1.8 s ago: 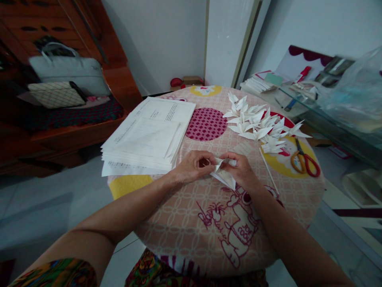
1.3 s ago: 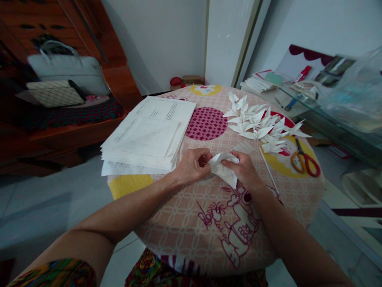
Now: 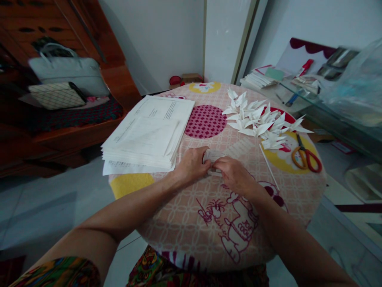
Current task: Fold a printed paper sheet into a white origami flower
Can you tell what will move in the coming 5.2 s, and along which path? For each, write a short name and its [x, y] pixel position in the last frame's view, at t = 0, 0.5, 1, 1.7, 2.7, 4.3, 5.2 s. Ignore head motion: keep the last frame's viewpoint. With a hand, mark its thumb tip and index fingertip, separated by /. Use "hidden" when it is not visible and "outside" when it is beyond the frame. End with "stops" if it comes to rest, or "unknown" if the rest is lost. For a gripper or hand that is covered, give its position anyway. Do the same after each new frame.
partly folded white origami paper: [213, 159] [210, 161] [210, 162] [210, 162] [213, 167] stops
left hand: [207, 161]/[209, 160] [205, 160]/[213, 152] [204, 155]/[211, 152] [203, 150]/[212, 147] [205, 167]/[210, 169] unknown
right hand: [221, 169]/[211, 173] [210, 174]/[212, 178] [214, 170]/[216, 175] [215, 169]/[215, 171] [220, 171]/[217, 172] [219, 170]/[218, 172] [218, 170]/[210, 164]

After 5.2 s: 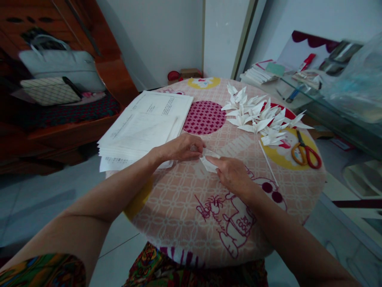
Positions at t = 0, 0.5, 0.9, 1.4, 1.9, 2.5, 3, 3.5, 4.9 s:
left hand: [201, 155]/[200, 156] [207, 155]/[216, 149] [211, 156]/[218, 155] [211, 155]/[216, 157] [206, 153]/[209, 153] [194, 151]/[199, 152] [193, 150]/[196, 151] [196, 151]/[205, 151] [186, 156]/[195, 152]
right hand: [217, 167]/[208, 160] [219, 170]/[219, 170] [221, 171]/[223, 161] [221, 171]/[220, 168] [219, 172]/[213, 169] [219, 171]/[210, 166] [219, 173]/[207, 165] stops

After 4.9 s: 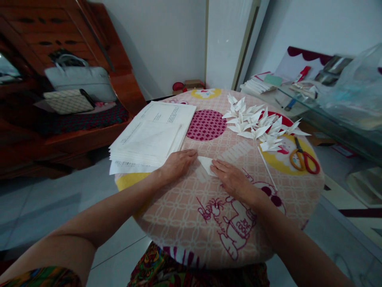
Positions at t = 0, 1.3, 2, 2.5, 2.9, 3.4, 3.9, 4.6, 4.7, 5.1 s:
partly folded white origami paper: [207, 164] [210, 166] [213, 169] [215, 162] [213, 168] [219, 170] [220, 171] stops
left hand: [189, 160]/[198, 157] [206, 168]/[212, 160] [205, 167]/[216, 163] [206, 163]/[210, 161] [202, 161]/[202, 159] [209, 168]/[214, 165] [212, 168]/[219, 165] [215, 177]/[220, 165] [215, 177]/[221, 165] [215, 177]/[223, 162]
right hand: [222, 178]/[209, 169] [219, 179]/[209, 176] [221, 177]/[214, 173] [227, 168]/[221, 168] [225, 170]/[221, 164] [234, 163]/[233, 169] [235, 173]/[224, 172] [235, 171]/[226, 168] [235, 171]/[225, 169] [233, 171]/[230, 172]

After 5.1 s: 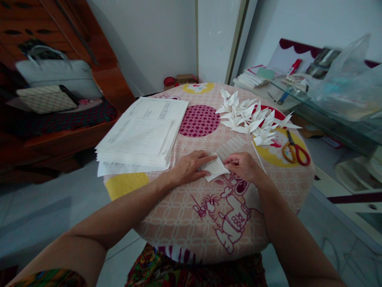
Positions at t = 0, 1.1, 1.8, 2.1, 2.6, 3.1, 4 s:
partly folded white origami paper: [215, 168] [217, 169] [216, 165] [215, 164] [216, 162] [217, 162] [209, 163]
left hand: [209, 173]/[217, 158] [209, 172]/[219, 165] [207, 171]/[213, 158] [210, 166]/[211, 160] [218, 170]/[213, 166] [217, 170]/[214, 167] [203, 159]/[196, 163]
right hand: [227, 166]/[224, 168] [225, 166]/[221, 167] [228, 167]/[227, 170] [224, 160]/[225, 162] [218, 157]/[216, 154] [225, 157]/[223, 154] [215, 172]/[211, 177]

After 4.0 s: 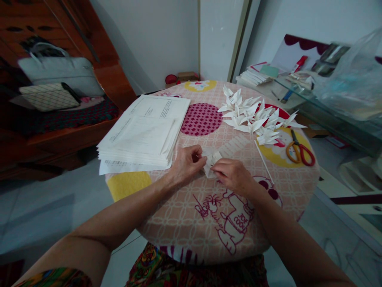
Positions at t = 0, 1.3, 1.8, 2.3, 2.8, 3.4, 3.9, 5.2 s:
left hand: [205, 158]/[198, 162] [204, 157]/[201, 159] [205, 163]/[203, 166] [204, 162]/[201, 164] [207, 157]/[201, 163] [213, 160]/[211, 160] [203, 159]/[207, 159] [203, 160]/[207, 160]
right hand: [217, 171]/[212, 176] [215, 175]/[212, 178] [224, 162]/[220, 154] [214, 168]/[213, 167] [220, 162]/[220, 156] [209, 175]/[210, 175] [211, 171]/[211, 177] [211, 167]/[215, 173]

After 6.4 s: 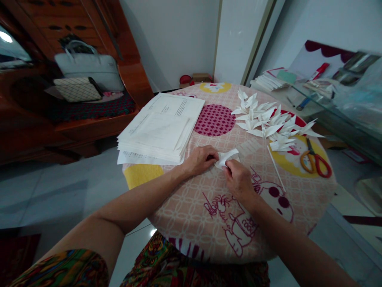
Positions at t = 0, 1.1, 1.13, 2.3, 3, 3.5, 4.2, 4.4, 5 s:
left hand: [214, 160]/[218, 162] [235, 170]/[229, 155] [233, 168]/[229, 154] [222, 152]/[217, 159] [223, 146]/[217, 154] [226, 152]/[218, 159] [217, 155]/[218, 158] [216, 155]/[218, 158] [215, 149]/[218, 151]
right hand: [225, 167]/[224, 173] [234, 162]/[231, 166] [235, 162]/[231, 166] [233, 164]/[233, 170] [229, 164]/[224, 167] [224, 168]/[224, 173] [220, 171]/[219, 175] [220, 171]/[219, 174] [222, 167]/[221, 173]

